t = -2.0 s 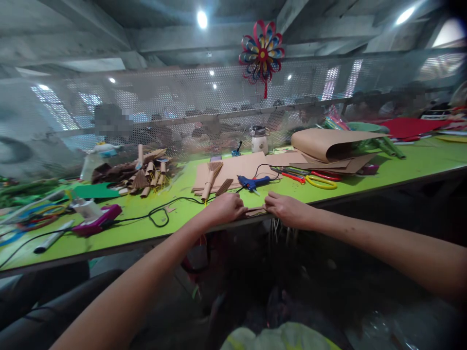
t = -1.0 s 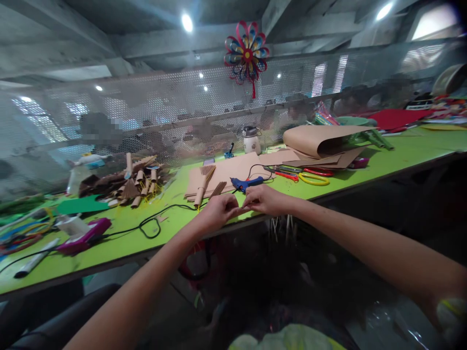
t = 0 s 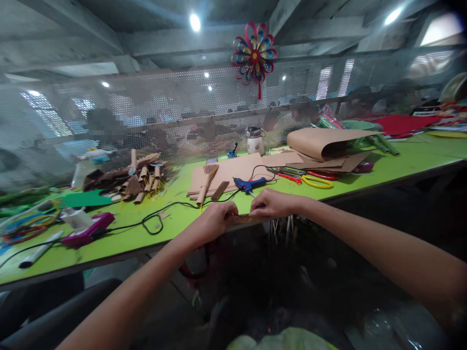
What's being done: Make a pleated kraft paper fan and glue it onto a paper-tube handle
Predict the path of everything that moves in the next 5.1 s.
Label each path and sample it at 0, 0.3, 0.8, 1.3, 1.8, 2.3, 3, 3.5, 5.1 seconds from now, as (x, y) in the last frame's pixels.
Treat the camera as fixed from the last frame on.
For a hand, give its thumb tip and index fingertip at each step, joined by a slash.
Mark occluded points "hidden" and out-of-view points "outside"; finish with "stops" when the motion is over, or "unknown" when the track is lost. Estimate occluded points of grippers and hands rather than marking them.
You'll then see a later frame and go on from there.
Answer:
pleated kraft paper strip: (244, 219) (234, 209) (250, 208) (240, 205) (243, 210) (244, 211) (244, 212) (246, 211) (241, 212)
left hand: (238, 219)/(235, 222) (227, 212)/(222, 218) (249, 222)/(252, 224) (243, 198)/(244, 197) (237, 210)/(237, 214) (242, 210)/(243, 211) (239, 211)/(237, 217) (233, 211)/(234, 215) (229, 208)/(228, 214)
right hand: (256, 216)/(257, 220) (263, 201)/(269, 206) (256, 213)/(252, 212) (252, 208)/(254, 212) (252, 208)/(249, 210) (250, 210)/(249, 212) (253, 209)/(255, 212) (265, 208)/(262, 209) (267, 221)/(268, 220)

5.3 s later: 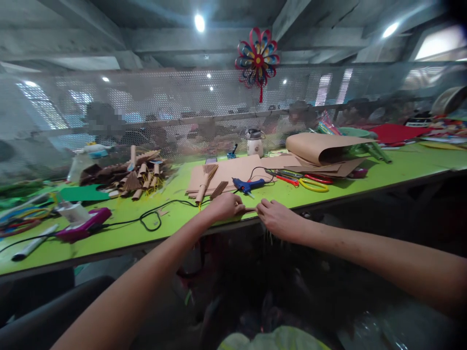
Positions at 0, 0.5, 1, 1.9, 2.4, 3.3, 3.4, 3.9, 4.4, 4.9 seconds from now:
pleated kraft paper strip: (249, 210) (245, 209) (243, 211) (244, 213) (242, 213) (244, 211) (244, 211) (249, 202) (255, 212) (240, 206)
left hand: (243, 205)/(239, 210) (244, 209)/(242, 211) (242, 211)/(237, 217) (240, 214)/(238, 219) (239, 214)/(230, 222) (231, 216)/(232, 219) (232, 216)/(233, 219) (237, 209)/(236, 214) (260, 224)/(266, 228) (238, 202)/(236, 204)
right hand: (265, 222)/(264, 220) (247, 206)/(248, 208) (246, 211)/(244, 214) (250, 210)/(247, 214) (248, 211)/(251, 213) (262, 211)/(255, 210) (263, 210)/(255, 208) (272, 188)/(259, 187) (261, 212)/(259, 211) (249, 206)/(248, 208)

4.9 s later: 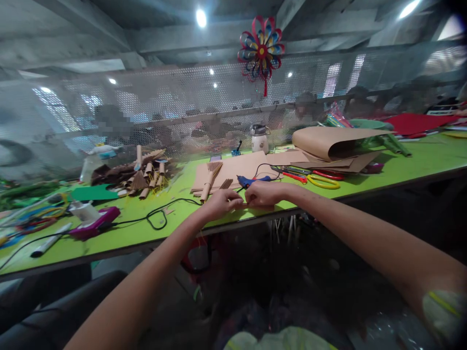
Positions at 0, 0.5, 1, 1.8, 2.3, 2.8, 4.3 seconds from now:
pleated kraft paper strip: (244, 205) (245, 214) (246, 212) (250, 213) (251, 212) (253, 212) (247, 212)
left hand: (242, 201)/(240, 203) (243, 210)/(241, 215) (246, 212)/(243, 215) (248, 211)/(246, 215) (245, 212)/(246, 215) (242, 214)/(245, 217) (233, 219)/(237, 219)
right hand: (254, 204)/(252, 207) (251, 210)/(246, 214) (252, 210)/(249, 213) (253, 209)/(255, 213) (258, 209)/(259, 213) (265, 208)/(265, 212) (262, 220)/(256, 211)

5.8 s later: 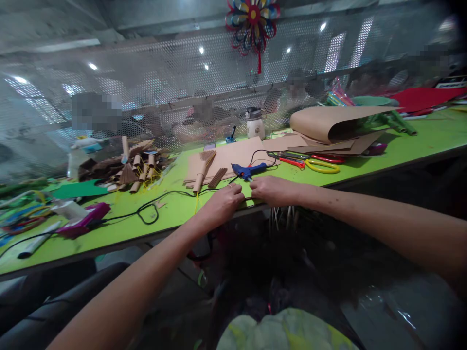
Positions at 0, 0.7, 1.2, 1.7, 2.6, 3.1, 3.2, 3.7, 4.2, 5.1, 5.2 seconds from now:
pleated kraft paper strip: (248, 199) (251, 198) (248, 198) (246, 198) (251, 199) (255, 198) (252, 198) (245, 199) (246, 199) (256, 197) (257, 203)
left hand: (241, 201)/(240, 206) (244, 201)/(249, 200) (246, 197)/(250, 199) (251, 197)/(251, 200) (248, 198)/(250, 202) (248, 198)/(250, 202) (245, 201)/(249, 203) (231, 206)/(233, 209) (227, 205)/(232, 209) (258, 215)/(263, 215) (259, 221)/(260, 222)
right hand: (260, 197)/(260, 201) (260, 194)/(260, 200) (253, 195)/(256, 199) (258, 191)/(256, 201) (260, 196)/(262, 200) (268, 197)/(265, 199) (267, 197)/(266, 199) (266, 201)/(266, 204) (273, 201)/(273, 204) (254, 205)/(250, 209) (254, 211)/(253, 217)

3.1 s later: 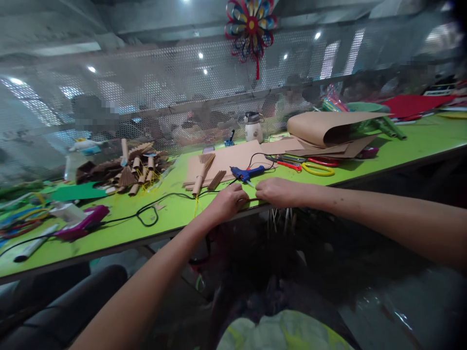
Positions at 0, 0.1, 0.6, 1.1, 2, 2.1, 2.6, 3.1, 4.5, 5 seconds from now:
pleated kraft paper strip: (252, 200) (250, 200) (244, 201) (244, 201) (254, 199) (255, 204) (261, 212) (272, 234) (270, 265) (263, 245)
left hand: (246, 200)/(248, 204) (243, 203)/(248, 205) (229, 208)/(231, 211) (225, 207)/(231, 211) (256, 216)/(260, 216) (257, 222)/(258, 223) (262, 225)/(262, 229) (273, 245)/(268, 251) (266, 261)/(289, 270) (268, 261)/(273, 252)
right hand: (265, 199)/(263, 201) (264, 199)/(263, 201) (263, 203)/(264, 205) (270, 202)/(271, 206) (252, 206)/(248, 210) (252, 212)/(251, 218) (257, 215)/(255, 219) (278, 206)/(277, 215) (282, 228)/(280, 237) (277, 244)/(263, 243)

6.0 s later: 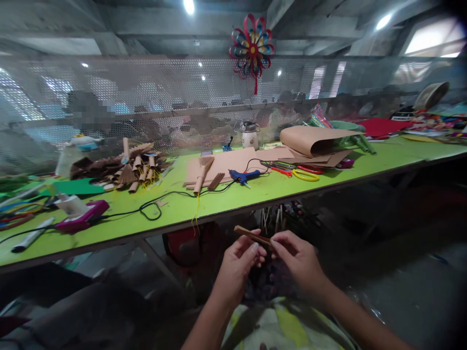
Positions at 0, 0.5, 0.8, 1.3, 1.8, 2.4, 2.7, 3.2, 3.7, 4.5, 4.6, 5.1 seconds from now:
pleated kraft paper strip: (255, 237) (256, 237) (258, 236) (257, 238) (263, 244) stops
left hand: (259, 245)/(260, 233) (245, 237)/(248, 232) (245, 238)/(248, 232) (244, 242)/(248, 239) (250, 244)/(251, 244) (256, 246)/(254, 245) (254, 246)/(253, 245) (257, 253)/(257, 249) (256, 263)/(265, 254) (252, 255)/(252, 245) (253, 255)/(253, 246) (252, 251)/(252, 243)
right hand: (274, 244)/(272, 246) (283, 247)/(275, 240) (279, 249)/(276, 227) (277, 236)/(276, 227) (284, 243)/(283, 234) (285, 242)/(282, 233) (286, 242)/(282, 234) (286, 240)/(281, 237) (288, 239)/(280, 234) (288, 242)/(282, 238) (288, 241)/(283, 239) (288, 244)/(284, 235)

